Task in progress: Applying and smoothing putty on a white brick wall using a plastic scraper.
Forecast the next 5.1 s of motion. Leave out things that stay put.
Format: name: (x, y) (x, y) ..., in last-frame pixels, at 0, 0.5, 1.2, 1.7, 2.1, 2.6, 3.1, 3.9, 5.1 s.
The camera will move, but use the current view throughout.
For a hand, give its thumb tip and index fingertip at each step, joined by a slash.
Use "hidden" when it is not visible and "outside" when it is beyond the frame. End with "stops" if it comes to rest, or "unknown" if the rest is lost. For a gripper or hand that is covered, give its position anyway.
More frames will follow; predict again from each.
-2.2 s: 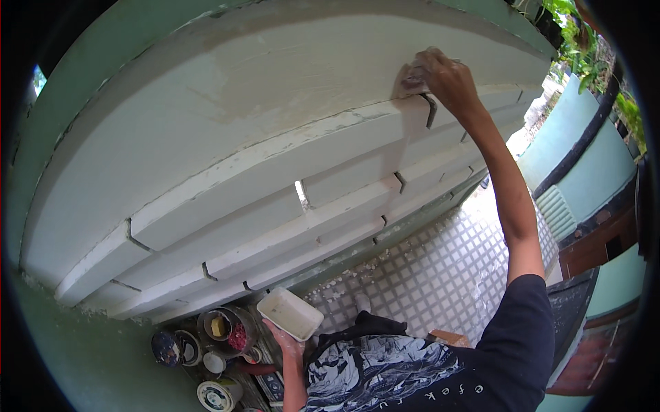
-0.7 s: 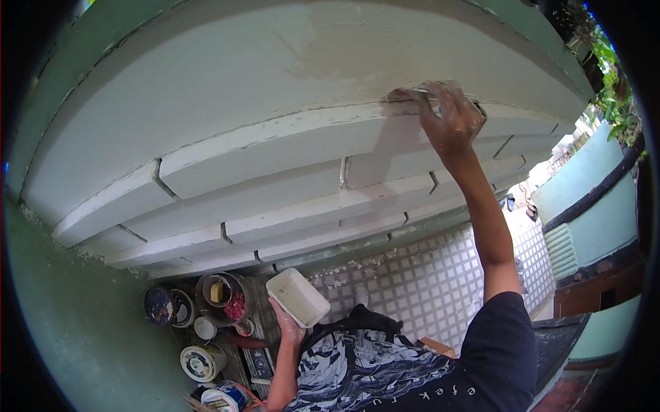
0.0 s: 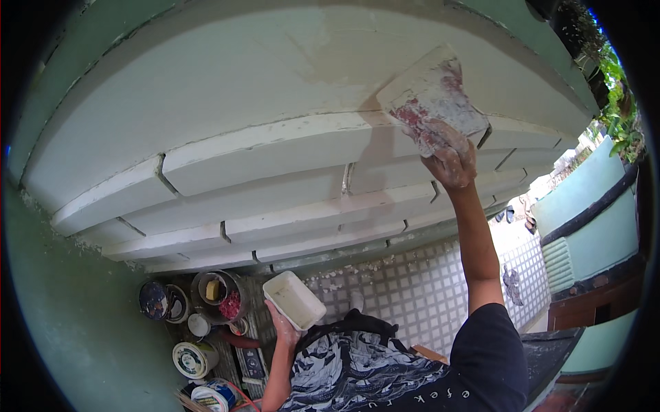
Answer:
putty-covered red plastic scraper: (433, 100) (433, 95) (353, 76) (433, 49) (411, 31) (393, 56) (417, 75) (397, 50) (416, 64)
white rectangular putty tub: (294, 301) hidden hidden hidden (283, 305) hidden hidden (282, 306) (282, 306)
right hand: (417, 138)/(426, 138) (423, 133)/(429, 115) (368, 131)/(377, 86) (418, 77)/(430, 44) (415, 88)/(418, 45) (388, 90)/(380, 56) (411, 107)/(393, 72) (392, 81)/(380, 49) (424, 96)/(417, 53)

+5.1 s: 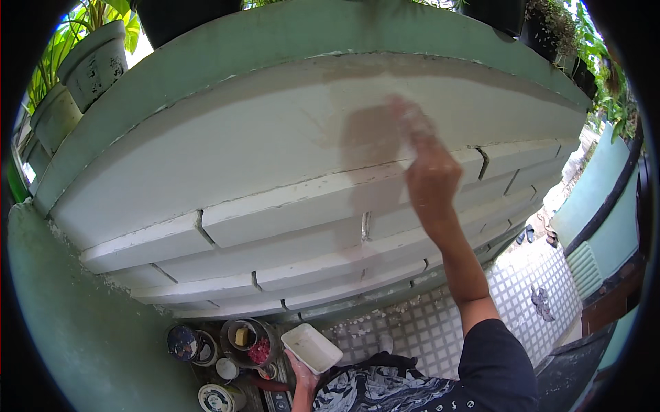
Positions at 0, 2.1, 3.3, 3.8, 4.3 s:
putty-covered red plastic scraper: (408, 118) (418, 114) (361, 101) (316, 290) (328, 321)
white rectangular putty tub: (311, 348) (344, 329) (338, 331) (297, 324) (312, 325)
left hand: (283, 352)/(301, 337) (322, 333)/(337, 318) (308, 332)/(328, 316) (270, 332)/(288, 313) (283, 334)/(299, 318)
right hand: (419, 145)/(407, 110) (409, 142)/(411, 115) (376, 138)/(360, 97) (328, 292)/(327, 280) (339, 332)/(338, 317)

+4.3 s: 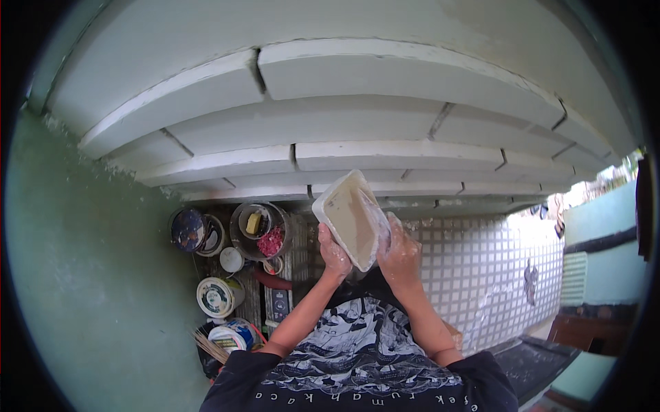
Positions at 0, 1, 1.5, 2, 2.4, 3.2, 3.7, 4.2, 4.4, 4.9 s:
putty-covered red plastic scraper: (375, 218) (371, 234) (391, 217) (413, 195) (443, 186) (517, 80) (517, 72) (516, 49) (517, 53) (510, 73)
white rectangular putty tub: (352, 219) (361, 215) (375, 211) (365, 226) (336, 243) (309, 254) (324, 248) (329, 248) stops
left hand: (316, 225)/(337, 208) (335, 228)/(337, 205) (344, 219)/(355, 200) (339, 230)/(347, 213) (308, 246)/(325, 230) (279, 262)/(292, 243) (294, 251)/(310, 235) (301, 252)/(316, 237) stops
right hand: (383, 234)/(388, 216) (381, 245)/(386, 222) (398, 220)/(396, 202) (422, 195)/(415, 179) (456, 191)/(449, 171) (524, 94)/(548, 93) (512, 75)/(543, 82) (507, 49)/(540, 52) (515, 58)/(542, 59) (499, 83)/(534, 84)

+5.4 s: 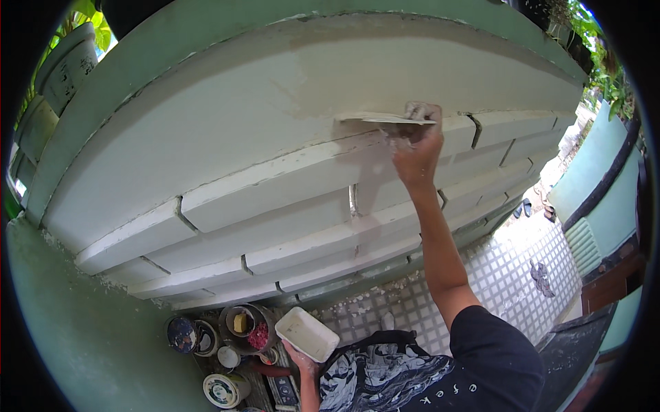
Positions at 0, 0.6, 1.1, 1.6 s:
putty-covered red plastic scraper: (387, 122) (380, 106) (400, 86) (381, 82)
right hand: (384, 128)/(410, 114) (376, 112)/(405, 91) (397, 92)/(427, 83) (377, 94)/(405, 79)

